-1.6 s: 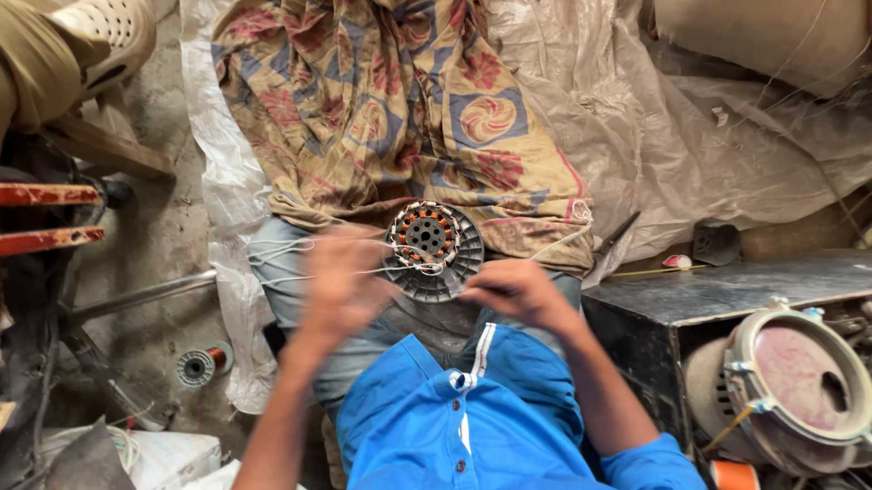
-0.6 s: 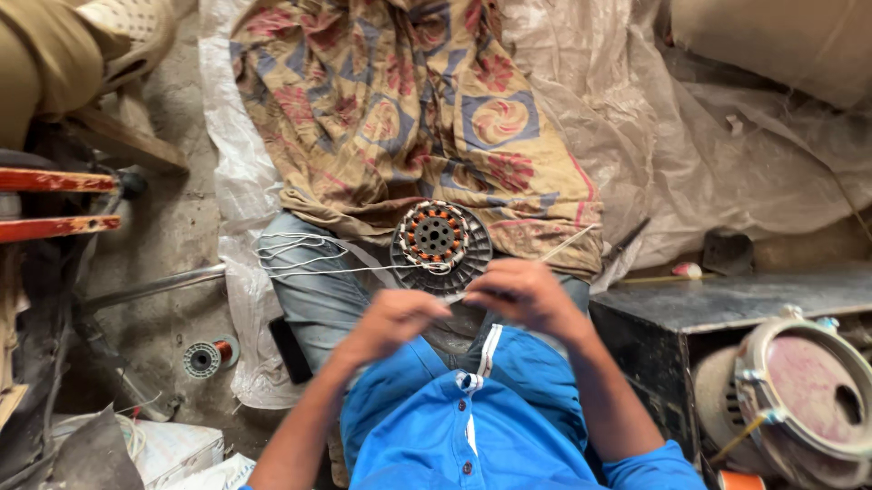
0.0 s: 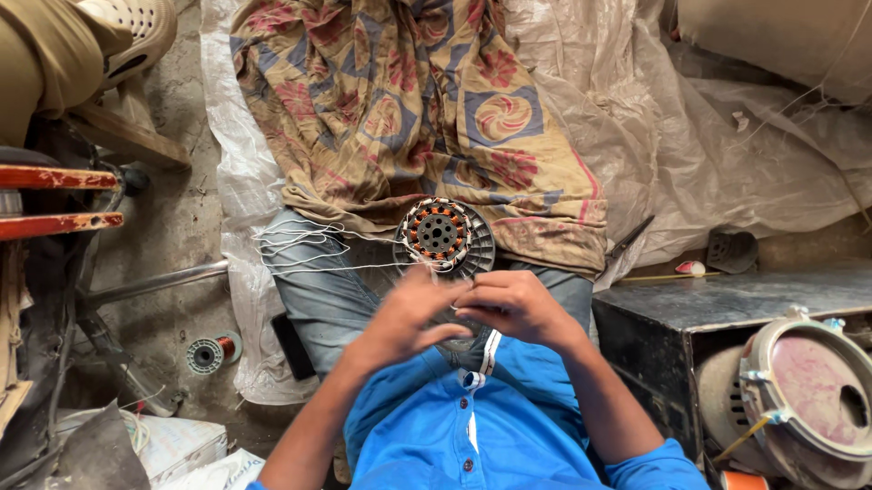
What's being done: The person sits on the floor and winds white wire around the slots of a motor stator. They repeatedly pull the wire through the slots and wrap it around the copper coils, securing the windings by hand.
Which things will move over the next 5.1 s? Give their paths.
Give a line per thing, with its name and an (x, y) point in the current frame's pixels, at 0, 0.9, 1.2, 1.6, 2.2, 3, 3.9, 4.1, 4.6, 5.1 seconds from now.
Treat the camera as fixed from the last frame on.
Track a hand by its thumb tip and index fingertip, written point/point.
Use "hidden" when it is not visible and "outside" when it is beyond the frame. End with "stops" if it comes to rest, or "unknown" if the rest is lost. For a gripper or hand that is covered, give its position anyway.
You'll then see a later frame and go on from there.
left hand: (461, 334)/(462, 287) (434, 360)/(431, 354) (399, 268)/(414, 257) (419, 269)/(419, 262) (363, 294)/(355, 286) (448, 303)/(451, 298) (413, 260)/(405, 256) (431, 277)/(414, 268) (427, 277)/(421, 271) (420, 270)/(415, 262)
right hand: (468, 314)/(469, 302) (541, 238)/(541, 225) (569, 269)/(570, 256) (611, 305)/(625, 288) (504, 311)/(487, 297) (459, 301)/(450, 284) (463, 255)/(459, 247) (456, 250)/(452, 242) (452, 245)/(450, 241) (449, 242)/(451, 243)

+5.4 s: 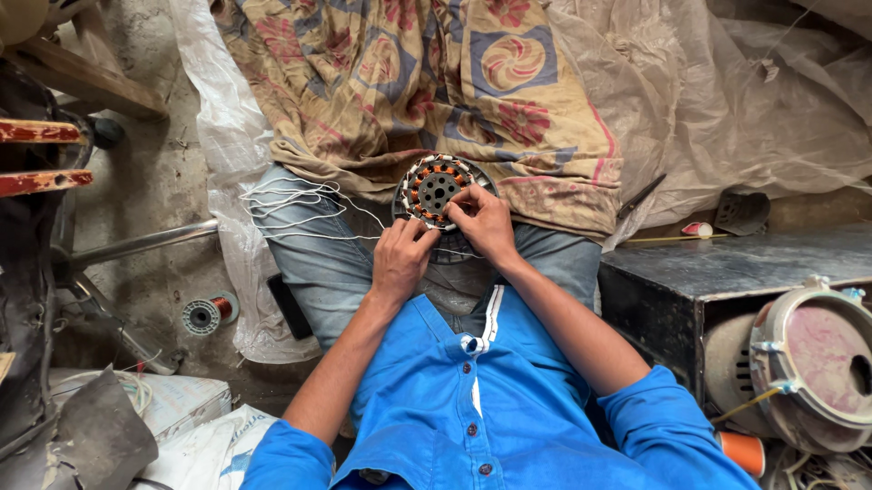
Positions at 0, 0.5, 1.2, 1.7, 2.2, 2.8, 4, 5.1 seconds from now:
white binding cord: (307, 211) (308, 210) (320, 224) (412, 232) (416, 236) (437, 236) (447, 237) (459, 227)
left hand: (430, 246)/(436, 235) (428, 257)/(426, 246) (449, 303)/(453, 297) (417, 244)/(421, 246) (422, 243)/(426, 244) (430, 242)/(429, 240) (426, 238)/(422, 235) (422, 238)/(418, 236)
right hand: (448, 207)/(453, 204) (423, 290)/(428, 279) (460, 293)/(443, 279) (761, 160)/(795, 147) (473, 258)/(479, 252) (468, 248)/(479, 224) (472, 251)/(473, 246) (528, 225)/(525, 221)

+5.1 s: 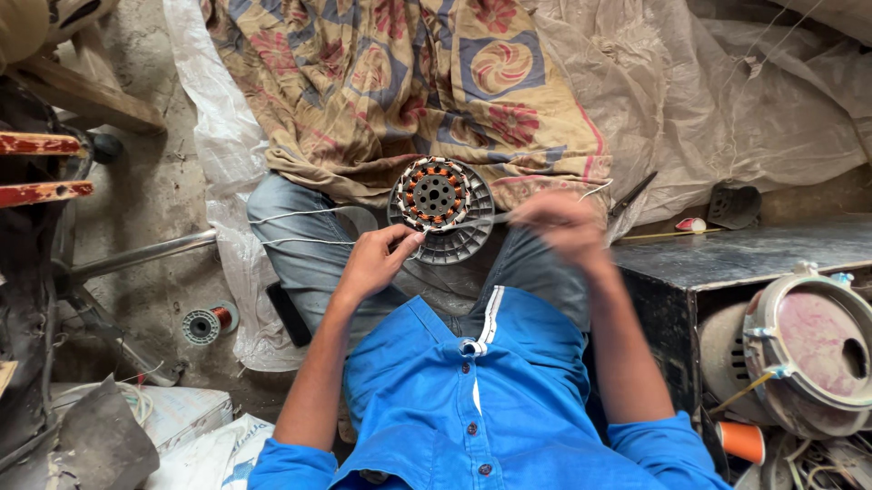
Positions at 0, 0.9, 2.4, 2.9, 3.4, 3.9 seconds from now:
white binding cord: (456, 226) (528, 205) (521, 192) (549, 200) (571, 208) (566, 206)
left hand: (420, 238)/(416, 236) (427, 239)/(423, 236) (434, 246)/(432, 241) (419, 247)/(430, 244) (433, 234)/(456, 237) (429, 177)/(439, 184)
right hand: (524, 221)/(521, 217) (454, 244)/(466, 236) (469, 255)/(477, 235) (628, 180)/(630, 179) (455, 258)/(440, 233) (455, 253)/(449, 244)

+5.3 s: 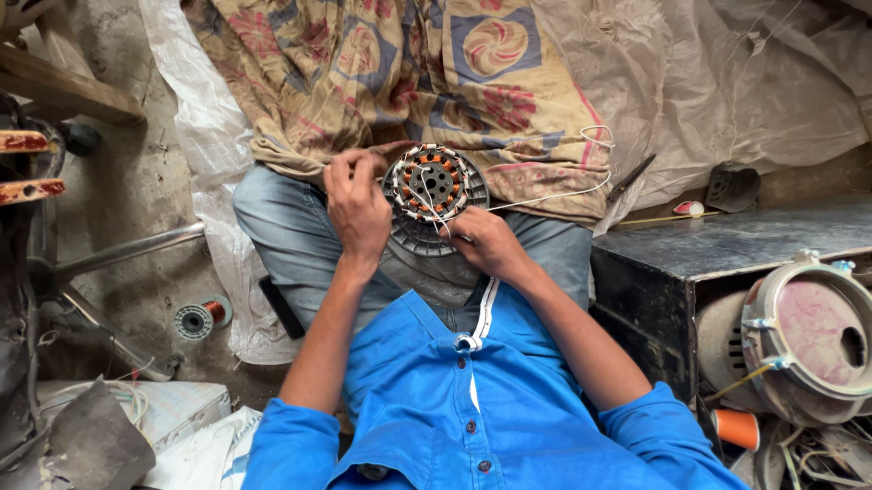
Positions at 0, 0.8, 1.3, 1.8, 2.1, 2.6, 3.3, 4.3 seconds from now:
white binding cord: (545, 199) (550, 199) (550, 192) (551, 191) (549, 190) (494, 248) (545, 180) (529, 208)
left hand: (375, 175)/(379, 166) (426, 221)/(431, 208) (422, 221)/(429, 208) (424, 219)/(427, 208) (422, 225)/(433, 206) (422, 221)/(432, 207) (420, 232)/(432, 217) (426, 230)/(427, 221)
right hand: (451, 241)/(446, 233) (468, 240)/(464, 236) (439, 202)/(444, 198) (436, 187)/(442, 179) (434, 186)/(440, 179) (515, 264)/(515, 253) (444, 240)/(443, 220) (431, 276)/(426, 275)

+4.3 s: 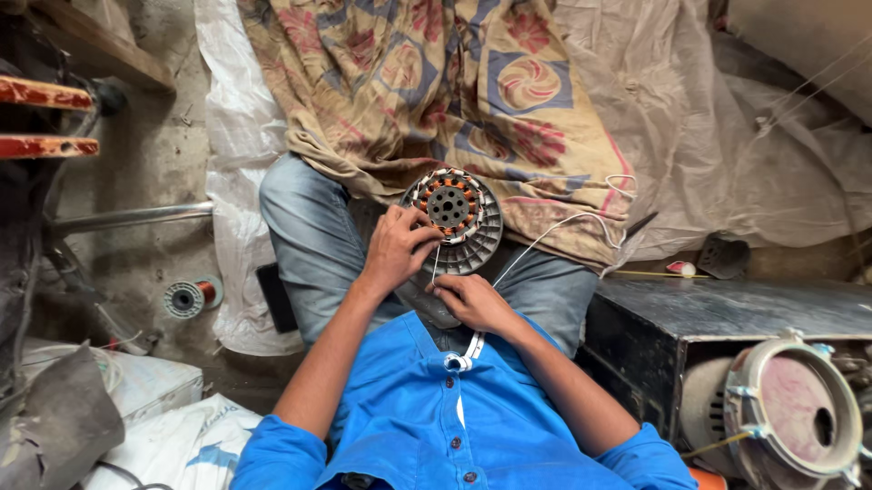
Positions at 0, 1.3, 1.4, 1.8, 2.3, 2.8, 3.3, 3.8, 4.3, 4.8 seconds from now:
white binding cord: (538, 238) (539, 233) (539, 230) (546, 263) (469, 298) (544, 265) (385, 209) (354, 190) (342, 221) (327, 208)
motor stator with copper coils: (447, 206) (463, 189) (463, 190) (462, 197) stops
left hand: (436, 244)/(438, 235) (437, 234)/(440, 221) (437, 236)/(439, 228) (432, 233)/(434, 223) (426, 308)/(426, 296) (445, 324)/(458, 279) (292, 204)/(259, 181) (194, 181)/(207, 189) (416, 258)/(428, 252) (430, 278)/(423, 226)
right hand: (435, 290)/(429, 288) (446, 288)/(440, 282) (445, 293)/(438, 288) (456, 316)/(453, 307) (532, 314)/(516, 293) (452, 300)/(460, 291) (508, 219)/(508, 213) (564, 195)/(565, 195) (470, 248)/(474, 240) (473, 258)/(468, 250)

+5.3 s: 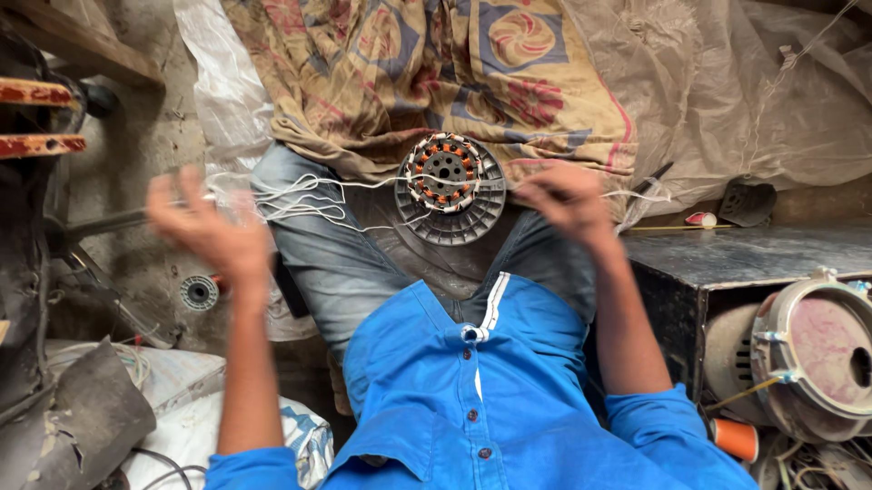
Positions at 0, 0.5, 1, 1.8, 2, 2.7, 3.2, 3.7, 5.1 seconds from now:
white binding cord: (313, 199) (338, 216) (311, 201) (316, 207) (311, 200) (318, 205) (317, 201) stops
left hand: (231, 188)/(184, 183) (343, 240)/(357, 250) (414, 231)/(410, 197) (454, 304)/(448, 292) (421, 241)/(415, 223) (439, 247)/(441, 240) (433, 233)/(433, 235) (466, 249)/(475, 225) (422, 214)/(417, 210)
right hand: (523, 189)/(523, 182) (531, 184)/(535, 175) (460, 234)/(455, 225) (517, 205)/(512, 205) (465, 233)/(469, 226) (465, 244)/(465, 237) (475, 242)/(472, 230) (480, 219)/(483, 215) (457, 195)/(461, 191)

